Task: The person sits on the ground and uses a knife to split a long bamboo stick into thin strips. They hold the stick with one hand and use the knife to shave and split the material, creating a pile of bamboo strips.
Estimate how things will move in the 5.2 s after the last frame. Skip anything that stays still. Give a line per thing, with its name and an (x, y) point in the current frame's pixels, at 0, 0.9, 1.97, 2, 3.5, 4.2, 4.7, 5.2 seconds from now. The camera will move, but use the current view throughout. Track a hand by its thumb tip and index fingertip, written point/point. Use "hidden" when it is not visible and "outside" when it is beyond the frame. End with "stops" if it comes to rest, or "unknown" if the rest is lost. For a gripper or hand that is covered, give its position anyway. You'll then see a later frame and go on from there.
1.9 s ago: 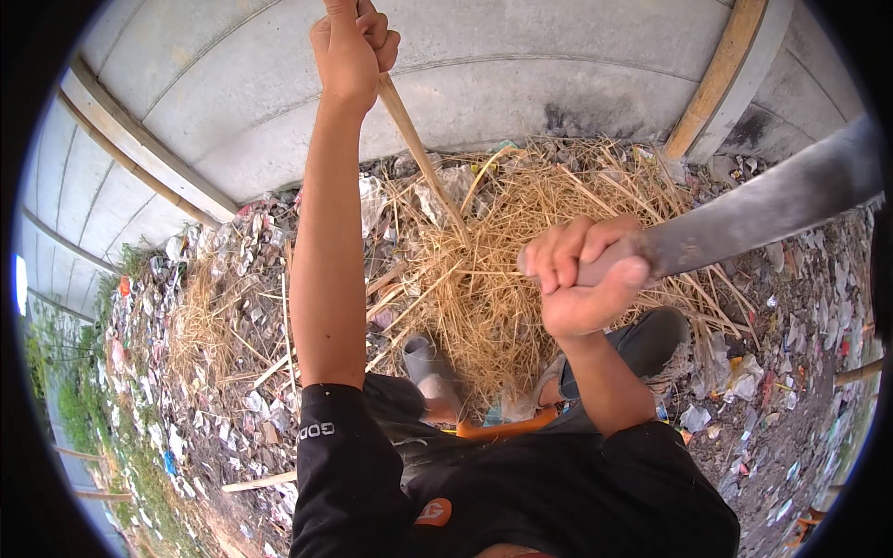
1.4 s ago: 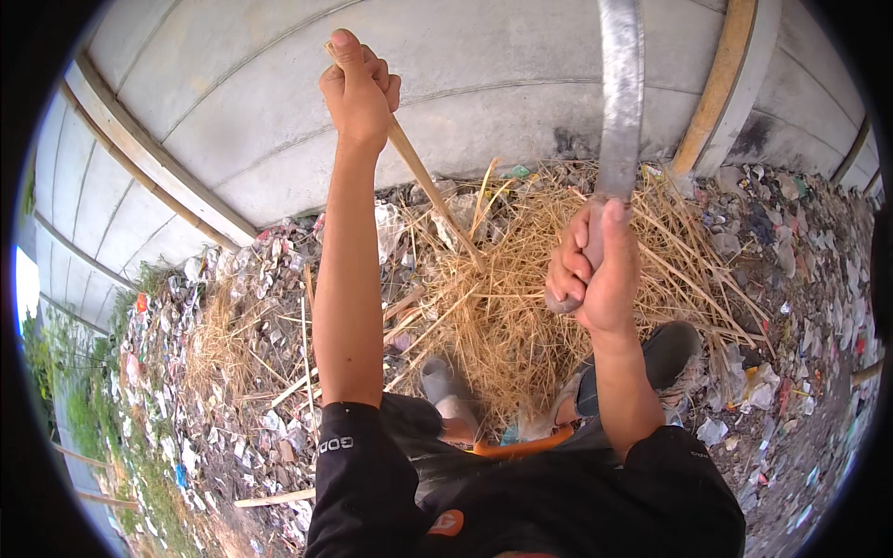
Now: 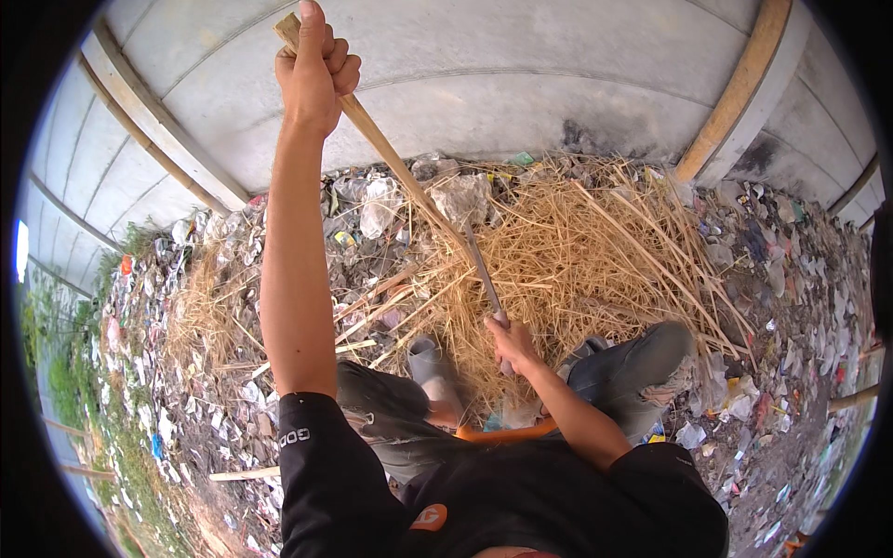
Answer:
long bamboo stick: (391, 158) (386, 151) (451, 137) (448, 137) (365, 204) (348, 229) (320, 261) (295, 376)
long steel machete: (487, 282) (557, 137) (499, 285) (499, 289) (588, 178) (432, 321) (475, 314) (507, 314)
left hand: (299, 4)/(306, 64) (318, 29)/(305, 64) outside/(395, 32) (415, 2)/(390, 36) (202, 65)/(254, 107) (177, 114)/(230, 144) (121, 208)/(175, 217) unknown
right hand: (486, 322)/(495, 339) (534, 200)/(549, 218) (502, 323)/(498, 339) (504, 332)/(495, 350) (496, 309)/(498, 317) (462, 386)/(480, 384) (491, 381)/(503, 393) (504, 337)/(512, 360)

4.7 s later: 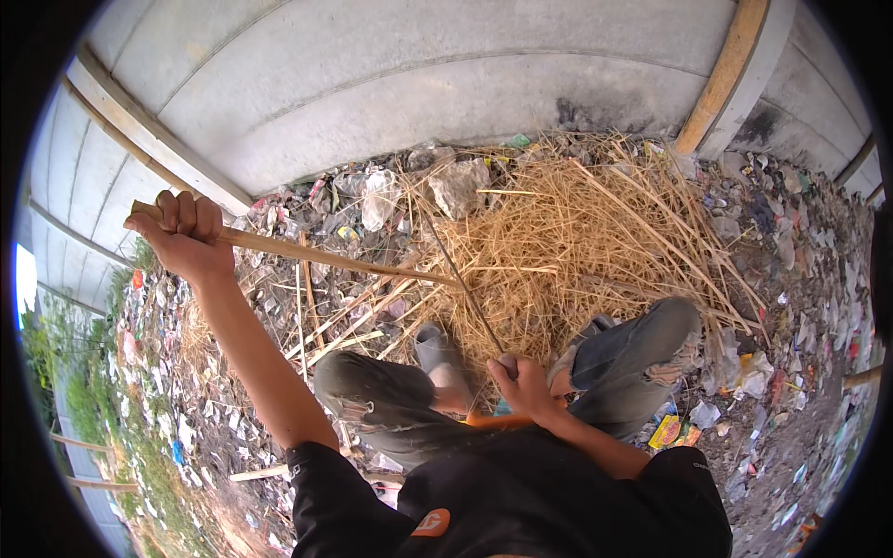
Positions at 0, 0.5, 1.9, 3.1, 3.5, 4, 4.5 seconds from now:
long bamboo stick: (307, 254) (291, 366) (294, 223) (309, 195) (305, 197) (303, 208) (333, 188)
long steel machete: (472, 297) (509, 296) (503, 275) (530, 121) (436, 200) (474, 289) (527, 70)
right hand: (491, 364)/(505, 375) (507, 320)/(517, 342) (507, 322)/(514, 344) (492, 257)/(477, 271) (460, 259)/(467, 286) (486, 320)/(493, 339) (537, 138)/(508, 193)

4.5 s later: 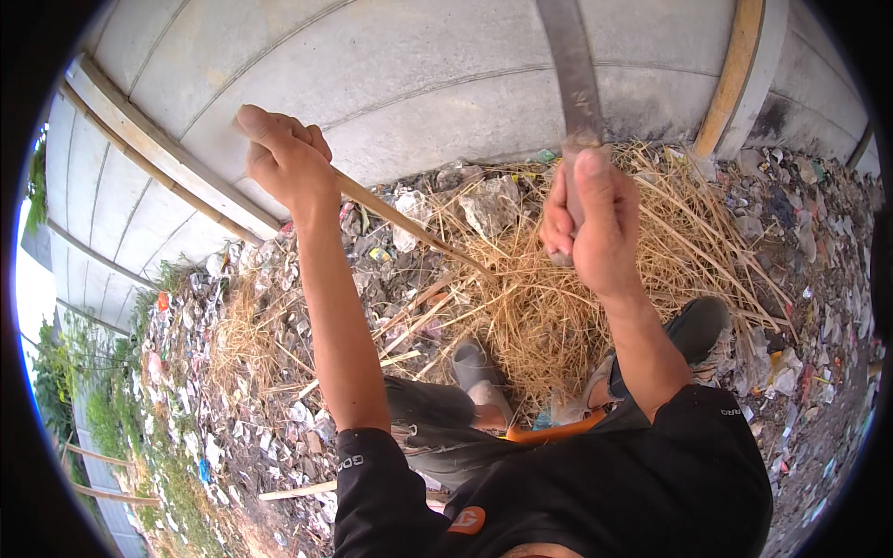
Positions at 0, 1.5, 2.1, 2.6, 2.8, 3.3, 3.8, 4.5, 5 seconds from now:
long bamboo stick: (384, 209) (413, 187) (391, 188) (393, 194) (404, 201) (401, 206) (382, 218) (373, 231) (373, 227)
long steel machete: (576, 91) (488, 230) (698, 161) (600, 122) (492, 301) (515, 239) (560, 142) (552, 151) (511, 229)
left hand: (240, 109)/(291, 149) (290, 65)/(336, 115) (255, 85)/(291, 123) (261, 90)/(298, 123) (280, 79)/(316, 117) (258, 103)/(300, 143) (222, 145)/(272, 171) (212, 173)/(266, 196) (221, 162)/(260, 190)
right hand: (591, 157)/(562, 210) (505, 317)/(506, 328) (609, 266)/(565, 264) (577, 221)/(551, 249) (500, 334)/(509, 359) (503, 320)/(510, 326) (548, 228)/(545, 258) (533, 253)/(530, 277) (518, 276)/(520, 302)

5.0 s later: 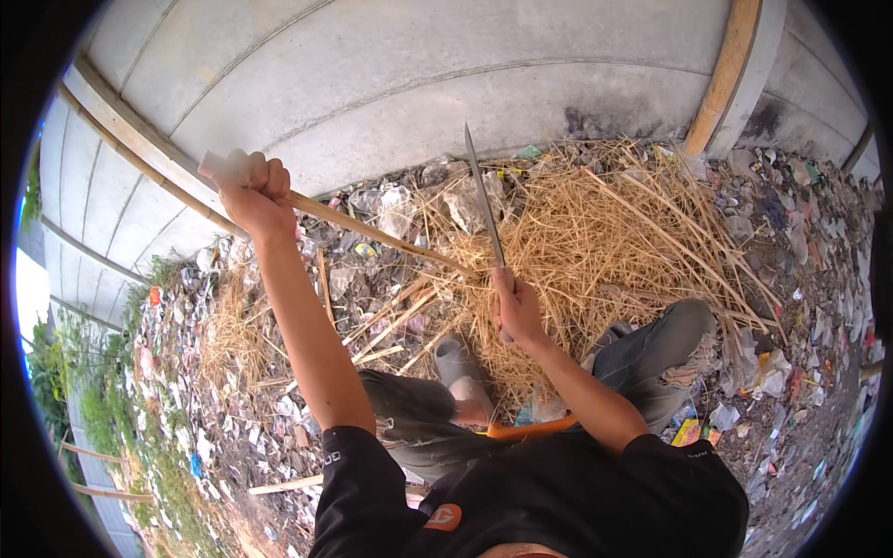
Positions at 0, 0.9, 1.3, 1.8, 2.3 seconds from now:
long bamboo stick: (349, 223) (357, 215) (356, 221) (358, 223) (342, 197)
long steel machete: (491, 226) (477, 296) (534, 162) (508, 192) (505, 218)
left hand: (204, 160)/(241, 187) (249, 142)/(256, 181) (236, 149)/(256, 186) (215, 157)/(252, 188) (226, 140)/(282, 143)
right hand: (497, 273)/(498, 298) (494, 323)/(497, 343) (509, 272)/(506, 288) (519, 255)/(514, 284) (518, 289)/(511, 319)

